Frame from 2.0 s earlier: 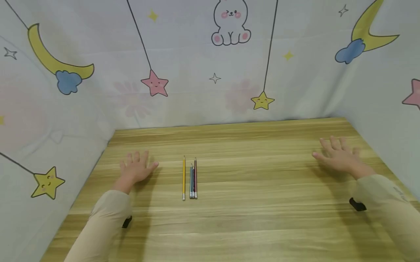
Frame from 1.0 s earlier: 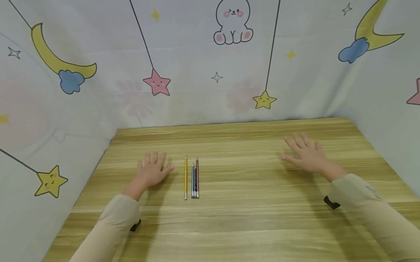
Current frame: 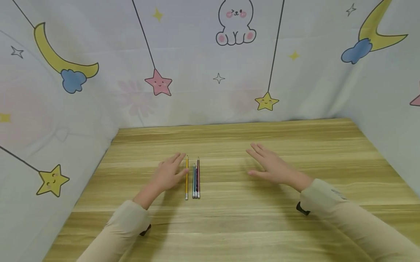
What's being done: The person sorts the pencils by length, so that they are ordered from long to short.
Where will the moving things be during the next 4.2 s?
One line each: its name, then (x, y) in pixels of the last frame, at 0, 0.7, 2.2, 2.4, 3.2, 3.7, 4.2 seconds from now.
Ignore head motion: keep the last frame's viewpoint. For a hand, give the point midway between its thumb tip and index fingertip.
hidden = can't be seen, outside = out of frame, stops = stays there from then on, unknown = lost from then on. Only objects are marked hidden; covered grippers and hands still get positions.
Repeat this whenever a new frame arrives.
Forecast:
right hand: (243, 160) (226, 162) (198, 165) (196, 166) (194, 168) (194, 170) (198, 170)

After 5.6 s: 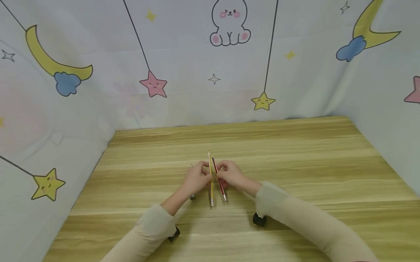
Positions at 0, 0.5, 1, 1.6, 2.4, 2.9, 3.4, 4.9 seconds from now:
yellow pencil: (211, 178) (224, 181) (234, 186) (246, 178) (250, 168) stops
red striped pencil: (219, 178) (230, 184) (244, 188) (259, 190) (263, 185) (265, 186) (265, 184) (263, 168)
left hand: (207, 170) (221, 174) (231, 177) (242, 169) (246, 162) (246, 161) stops
right hand: (213, 173) (224, 178) (238, 182) (252, 183) (257, 180) (258, 180) (259, 178) (257, 163)

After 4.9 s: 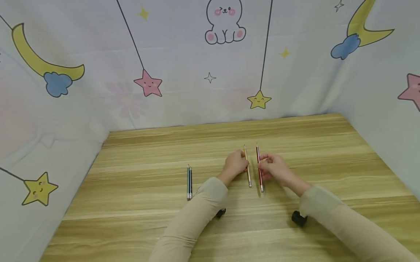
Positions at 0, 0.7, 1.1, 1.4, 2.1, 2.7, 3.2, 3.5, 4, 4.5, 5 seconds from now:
red striped pencil: (260, 167) (255, 159) (253, 159) (253, 160) (253, 161) (253, 165) (253, 165) (253, 165) (251, 168) stops
right hand: (254, 163) (248, 154) (246, 154) (246, 154) (246, 157) (246, 159) (246, 159) (246, 159) (248, 160) (250, 160) (248, 157)

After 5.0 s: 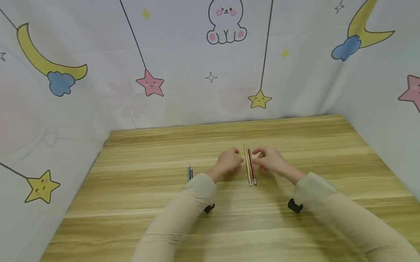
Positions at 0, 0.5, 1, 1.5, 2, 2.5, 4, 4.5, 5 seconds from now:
dark navy pencil: (192, 175) (192, 175) (192, 175) (192, 175) (192, 175) (192, 175) (195, 178) (198, 178) (205, 176)
left hand: (236, 156) (222, 155) (211, 161) (195, 162) (187, 165) (185, 169) (187, 172) (187, 172) (190, 167)
right hand: (248, 157) (240, 154) (226, 161) (211, 168) (200, 170) (192, 173) (189, 176) (190, 176) (198, 173)

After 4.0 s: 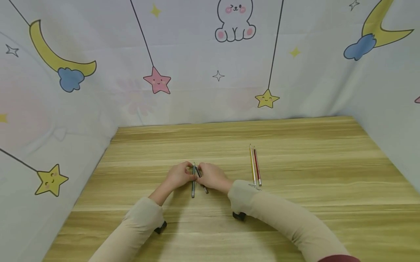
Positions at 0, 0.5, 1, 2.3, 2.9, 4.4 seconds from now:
teal striped pencil: (194, 180) (194, 180) (199, 176) (237, 177) (249, 175) (268, 166)
dark navy pencil: (201, 178) (205, 179) (212, 177) (244, 178) (257, 177) (277, 167)
left hand: (192, 171) (192, 171) (195, 165) (227, 169) (240, 167) (259, 161)
right hand: (194, 175) (194, 174) (203, 172) (229, 174) (244, 172) (265, 165)

